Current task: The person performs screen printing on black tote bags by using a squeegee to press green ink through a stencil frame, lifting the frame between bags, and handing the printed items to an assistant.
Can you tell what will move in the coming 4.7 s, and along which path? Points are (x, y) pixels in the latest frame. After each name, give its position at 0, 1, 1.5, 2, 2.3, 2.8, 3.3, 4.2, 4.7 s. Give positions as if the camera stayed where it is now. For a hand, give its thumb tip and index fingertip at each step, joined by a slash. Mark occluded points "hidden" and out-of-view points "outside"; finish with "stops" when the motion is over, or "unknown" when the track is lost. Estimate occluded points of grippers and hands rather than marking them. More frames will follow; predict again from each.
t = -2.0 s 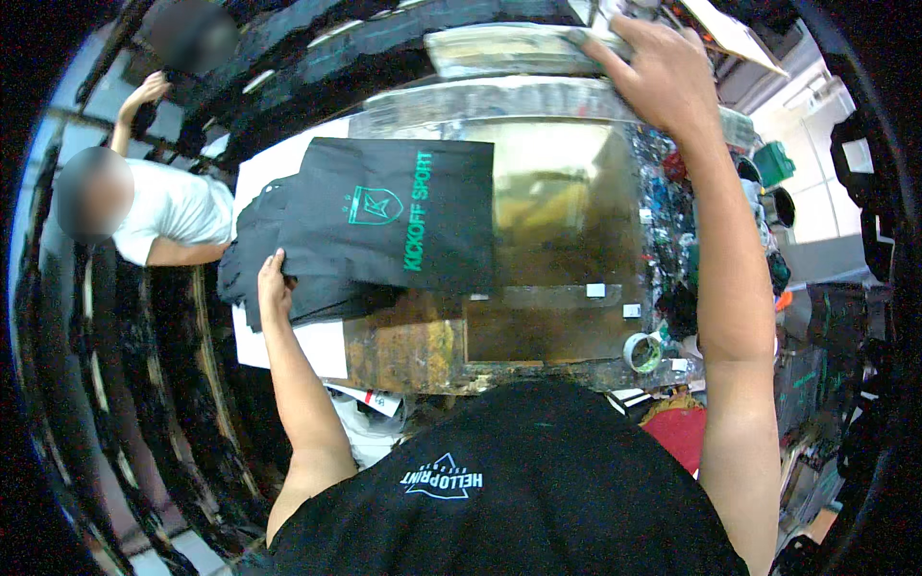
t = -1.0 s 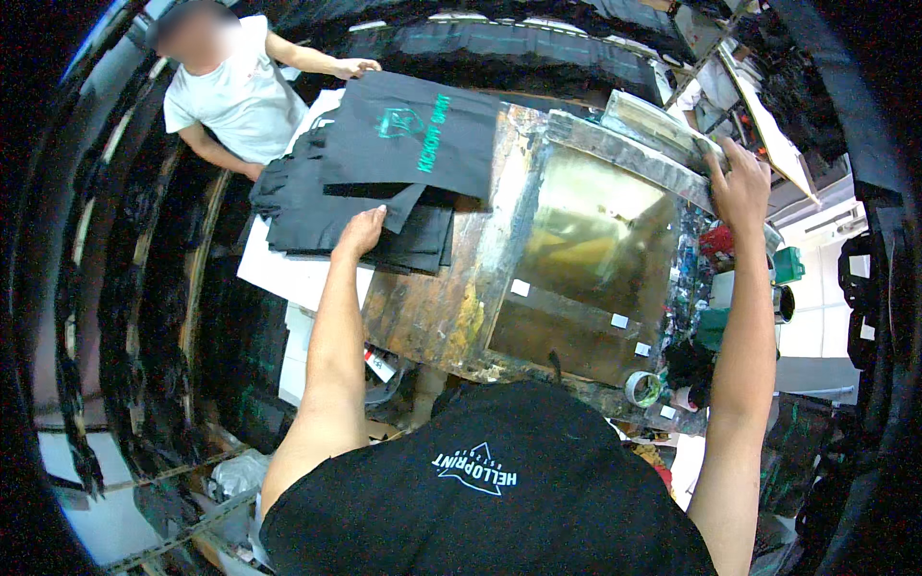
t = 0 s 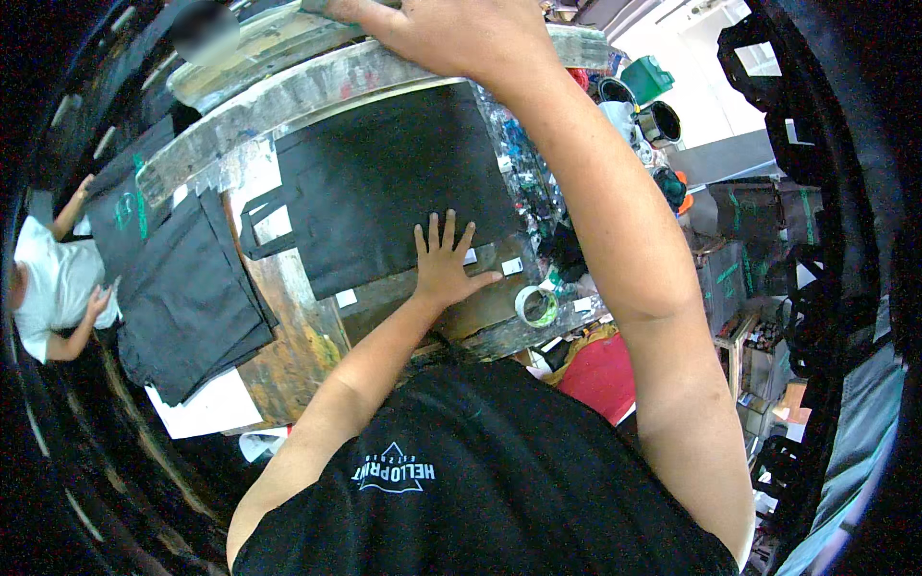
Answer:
wooden screen printing frame with green ink: (346, 78) (382, 186) (391, 185) (386, 176) (386, 176) (386, 176) (386, 176) (386, 176) (368, 131)
wooden squeegee: (295, 37) (410, 246) (369, 142) (368, 96) (361, 97) (376, 165) (411, 265) (415, 267) (353, 148)
black tote bag: (392, 187) (266, 221) stops
left hand: (497, 277)/(470, 223) (302, 307)/(334, 290) (302, 318)/(342, 301) (334, 254)/(320, 262) (350, 104)/(318, 101) (367, 178)/(331, 179) (408, 283)/(370, 279) (356, 320)/(315, 294) (296, 255)/(229, 227)
right hand: outside (453, 246)/(436, 213) (410, 138)/(392, 115) (393, 83)/(374, 60) (391, 95)/(377, 74) (409, 156)/(397, 145) (448, 261)/(435, 247) (446, 277)/(429, 257) (392, 151)/(416, 100)

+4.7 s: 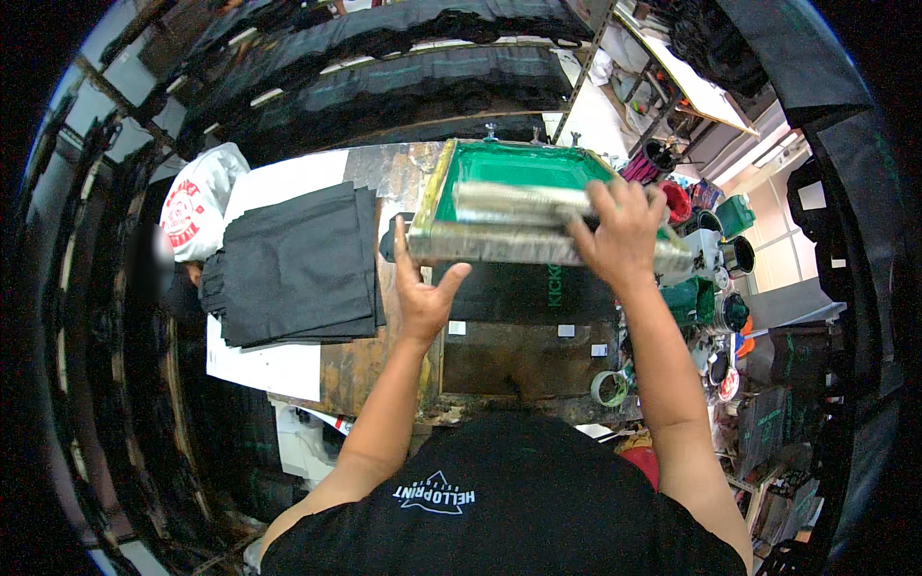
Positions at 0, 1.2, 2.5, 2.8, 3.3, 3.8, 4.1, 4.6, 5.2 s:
wooden screen printing frame with green ink: (533, 202) (541, 182) (549, 180) (550, 177) (543, 203) (555, 196) (558, 173) (543, 171) (552, 164)
wooden squeegee: (540, 206) (541, 151) (549, 149) (546, 142) (543, 173) (551, 162) (549, 140) (541, 130) (546, 119)
black tote bag: (516, 288) (385, 261) (229, 224) (229, 224) (229, 224) (229, 224) hidden hidden hidden
black tote bag: (298, 266) (298, 266) (298, 266) (298, 266) (298, 266) (282, 261) (387, 260) (505, 254) (459, 247)
left hand: (467, 264)/(411, 221) (283, 289)/(280, 290) (409, 322)/(400, 315) (363, 319)/(340, 301) (348, 312)/(336, 297) (327, 268)/(329, 272) (467, 288)/(462, 284) (527, 328)/(525, 287) unknown
right hand: (566, 218)/(591, 190) (569, 158)/(596, 143) (567, 158)/(597, 142) (564, 140)/(598, 142) (561, 177)/(588, 163) (562, 160)/(593, 154) (560, 143)/(590, 137) (557, 130)/(589, 119) (565, 103)/(599, 110)

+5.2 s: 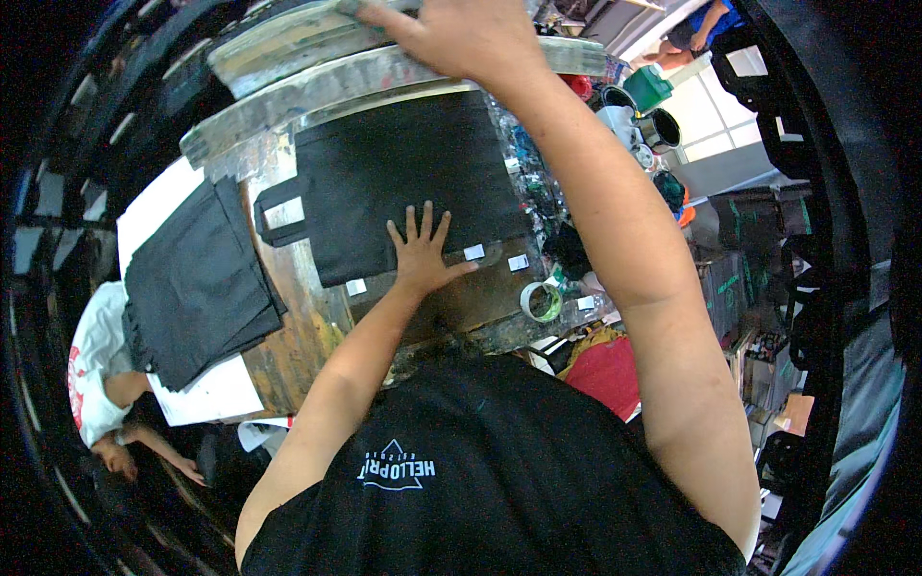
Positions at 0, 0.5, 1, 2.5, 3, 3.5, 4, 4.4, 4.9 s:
wooden screen printing frame with green ink: (375, 79) (352, 174) (389, 176) (400, 180) (400, 180) (400, 180) (403, 151) (386, 86) (378, 53)
wooden squeegee: (339, 32) (380, 153) (434, 219) (377, 108) (411, 237) (417, 259) (392, 188) (355, 36) (338, 2)
black tote bag: (333, 199) (282, 213) (282, 213) (282, 213) (282, 213) (282, 213) (282, 213) (402, 185) (269, 216)
right hand: (347, 3)/outside (450, 157)/(448, 104) (484, 230)/(466, 188) (403, 102)/(391, 93) (441, 234)/(431, 223) (450, 259)/(430, 243) (422, 201)/(434, 149) (377, 34)/outside outside

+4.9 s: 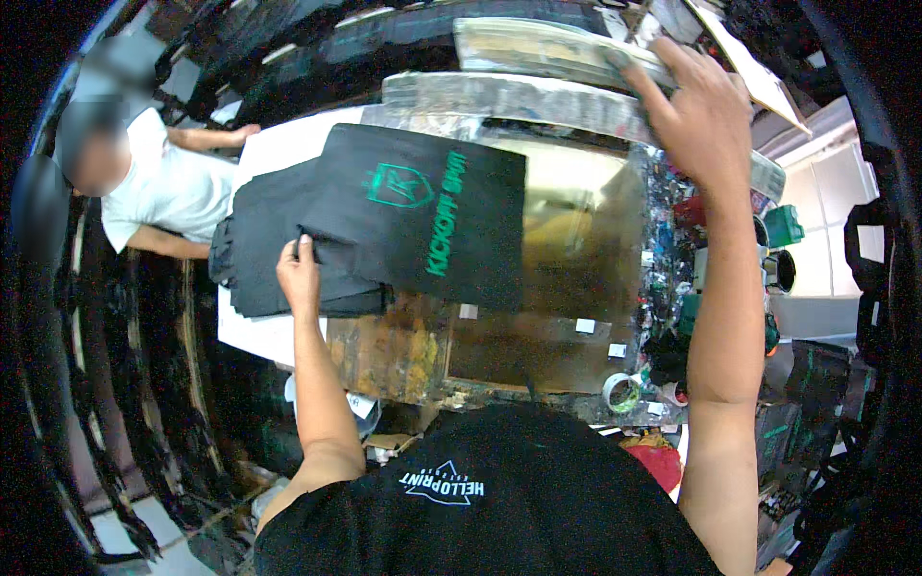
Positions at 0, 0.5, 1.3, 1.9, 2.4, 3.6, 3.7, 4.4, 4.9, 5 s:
wooden screen printing frame with green ink: (576, 108) (565, 118) (575, 140) (569, 125) (568, 177) stops
wooden squeegee: (576, 55) (581, 89) (586, 104) (575, 85) (575, 161) (574, 187) (573, 179) (581, 173) (580, 184) (579, 186)
black tote bag: (271, 238) (271, 238) (449, 242) (548, 238) (531, 289) stops
left hand: (305, 235)/(307, 242) (358, 276)/(327, 258) (516, 327)/(513, 270) (589, 353)/(597, 293) (400, 252)/(464, 199) (431, 255)/(483, 225) (451, 257)/(490, 226) (492, 262)/(495, 215) (473, 267)/(485, 221) (472, 268)/(484, 222)
right hand: (631, 69)/(656, 39) (633, 110)/(664, 83) (620, 119)/(654, 87) (609, 73)/(656, 90) (612, 194)/(644, 158) (604, 206)/(637, 188) (605, 201)/(638, 182) (614, 191)/(646, 165) (606, 206)/(641, 186) (607, 206)/(641, 186)

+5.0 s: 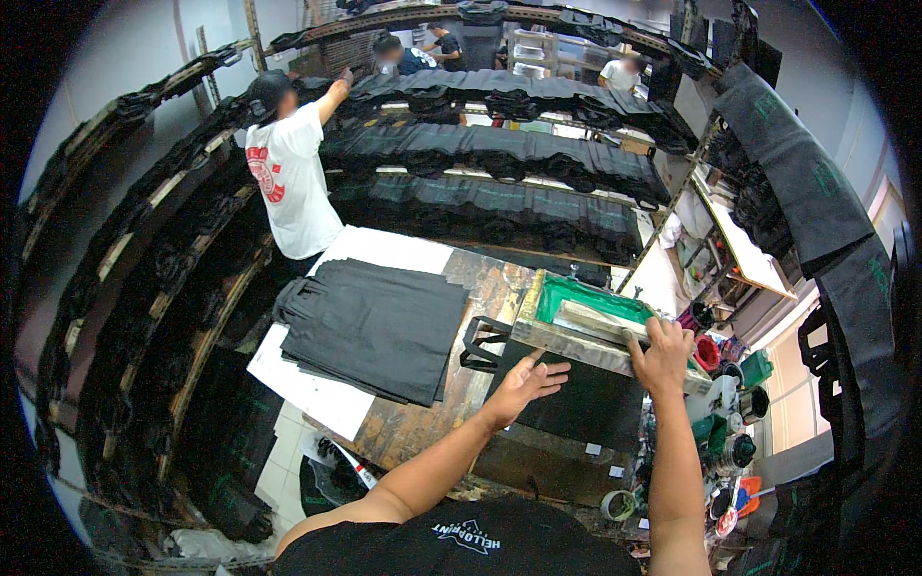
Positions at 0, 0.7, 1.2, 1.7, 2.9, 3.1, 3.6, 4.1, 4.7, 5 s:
left hand: (542, 365)/(546, 345) (544, 367)/(545, 349) (546, 370)/(545, 354) (548, 374)/(546, 360) (546, 384)/(542, 375) (546, 386)/(542, 376) (543, 384)/(540, 375) (539, 393)/(534, 384) (532, 391)/(528, 385) (520, 389)/(518, 385)

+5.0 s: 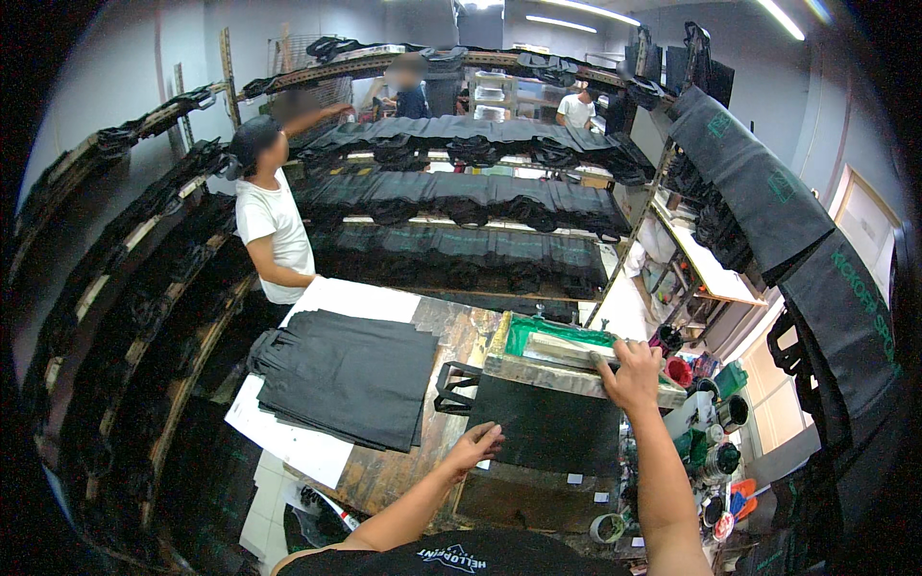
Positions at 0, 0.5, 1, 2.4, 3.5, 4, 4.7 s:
wooden squeegee: (581, 353) (582, 356) (582, 350) (584, 337) (584, 328) stops
left hand: (497, 428)/(494, 425) (460, 420)/(460, 419) (370, 100)/(319, 72) (446, 397)/(442, 397) (480, 433)/(455, 423) stops
right hand: (598, 361)/(618, 354) (599, 363)/(618, 352) (601, 359)/(619, 347) (609, 345)/(626, 332) (615, 336)/(629, 328) stops

